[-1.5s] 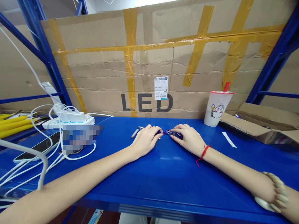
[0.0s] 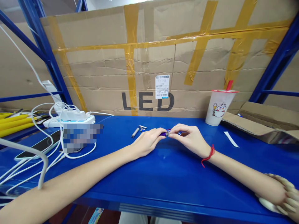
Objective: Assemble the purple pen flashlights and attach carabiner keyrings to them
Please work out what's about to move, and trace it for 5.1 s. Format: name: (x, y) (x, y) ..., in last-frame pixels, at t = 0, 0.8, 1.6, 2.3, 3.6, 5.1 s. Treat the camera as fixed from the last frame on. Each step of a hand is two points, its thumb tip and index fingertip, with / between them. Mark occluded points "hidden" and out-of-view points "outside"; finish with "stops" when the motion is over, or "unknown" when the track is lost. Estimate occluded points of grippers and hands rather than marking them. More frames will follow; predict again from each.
purple pen flashlight: (164, 134) (163, 134) (163, 138) (164, 135) (163, 138) (162, 140)
left hand: (165, 136)/(168, 135) (164, 136)/(167, 134) (165, 140)/(169, 138) (164, 138)/(167, 136) (166, 141)/(170, 137) (165, 143)/(167, 142)
right hand: (168, 134)/(169, 136) (166, 137)/(168, 134) (167, 138)/(171, 145) (169, 136)/(169, 136) (168, 137)/(172, 142) (167, 140)/(169, 143)

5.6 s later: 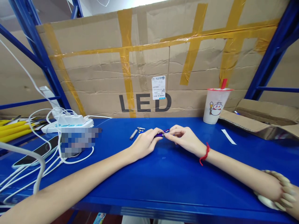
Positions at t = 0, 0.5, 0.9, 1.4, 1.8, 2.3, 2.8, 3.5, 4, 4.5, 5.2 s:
left hand: (161, 137)/(164, 134) (162, 139)/(166, 138) (162, 143)/(165, 141) (162, 139)/(166, 137) (161, 137)/(163, 135) (161, 141)/(164, 140) (162, 141)/(165, 139) (160, 137)/(163, 133) (160, 138)/(164, 138) (161, 140)/(164, 138) (162, 142)/(165, 140)
right hand: (164, 135)/(166, 139) (168, 136)/(167, 138) (165, 140)/(167, 142) (163, 138)/(166, 143) (165, 135)/(165, 133) (164, 139)/(166, 140) (164, 139)/(166, 141) (165, 135)/(165, 133) (166, 137)/(166, 136) (165, 139)/(166, 140) (165, 141)/(165, 143)

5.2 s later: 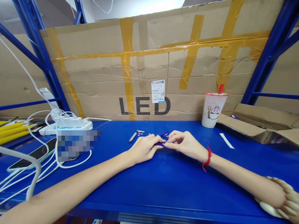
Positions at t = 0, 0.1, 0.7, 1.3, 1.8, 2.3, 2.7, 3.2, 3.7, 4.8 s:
right hand: (164, 145)/(165, 147) (164, 144)/(165, 147) (164, 143)/(165, 145) (164, 143)/(168, 145) (165, 139)/(166, 137) (167, 141)/(166, 142) (167, 143)/(167, 144) (162, 142)/(165, 143) (163, 143)/(166, 148) (165, 137)/(165, 136)

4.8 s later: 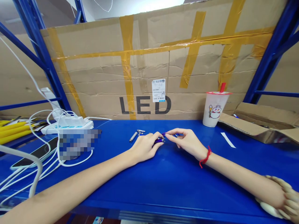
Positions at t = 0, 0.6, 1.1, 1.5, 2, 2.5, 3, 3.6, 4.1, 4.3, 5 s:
left hand: (162, 143)/(162, 140) (162, 141)/(163, 139) (162, 144)/(165, 144) (162, 145)/(166, 144) (162, 145)/(164, 143) (162, 142)/(165, 140) (161, 140)/(163, 137) (160, 140)/(163, 140) (162, 146)/(165, 145) (162, 146)/(164, 146) (162, 144)/(163, 143)
right hand: (165, 136)/(165, 135) (165, 141)/(165, 139) (166, 141)/(168, 143) (166, 142)/(168, 143) (163, 142)/(167, 146) (164, 140)/(166, 144) (169, 129)/(168, 133) (166, 141)/(164, 137) (164, 146)/(168, 145) (164, 144)/(167, 145) (161, 141)/(168, 148)

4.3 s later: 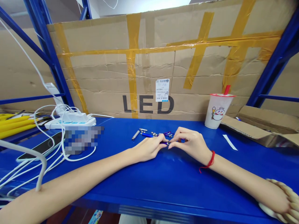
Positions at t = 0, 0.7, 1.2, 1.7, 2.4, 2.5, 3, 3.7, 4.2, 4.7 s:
purple pen flashlight: (164, 143) (163, 142) (164, 141) (166, 140) (166, 144) (166, 144) (165, 141) (165, 139) (164, 139) (162, 136)
left hand: (165, 145)/(166, 145) (165, 143)/(166, 143) (166, 144)/(168, 141) (166, 142)/(169, 140) (165, 146)/(170, 142) (166, 146)/(171, 141) (164, 142)/(169, 140) (164, 141)/(168, 138) (163, 140)/(166, 139) (161, 138)/(165, 136)
right hand: (167, 143)/(170, 144) (164, 140)/(171, 147) (166, 140)/(172, 146) (168, 141)/(174, 145) (167, 144)/(176, 148) (166, 143)/(177, 148) (166, 141)/(175, 146) (166, 138)/(174, 144) (167, 137)/(173, 145) (167, 139)/(166, 134)

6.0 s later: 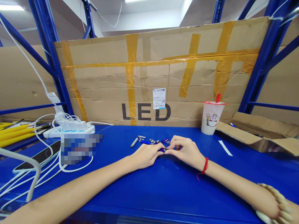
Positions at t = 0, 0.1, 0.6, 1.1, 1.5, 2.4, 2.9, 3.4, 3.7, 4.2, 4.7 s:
right hand: (164, 151)/(167, 151) (163, 150)/(167, 151) (164, 152)/(167, 154) (162, 151)/(170, 155) (164, 149)/(171, 152) (164, 148)/(170, 149) (169, 145)/(166, 145) (169, 148)/(167, 149) (166, 149)/(167, 150) (164, 150)/(168, 151) (163, 151)/(168, 153)

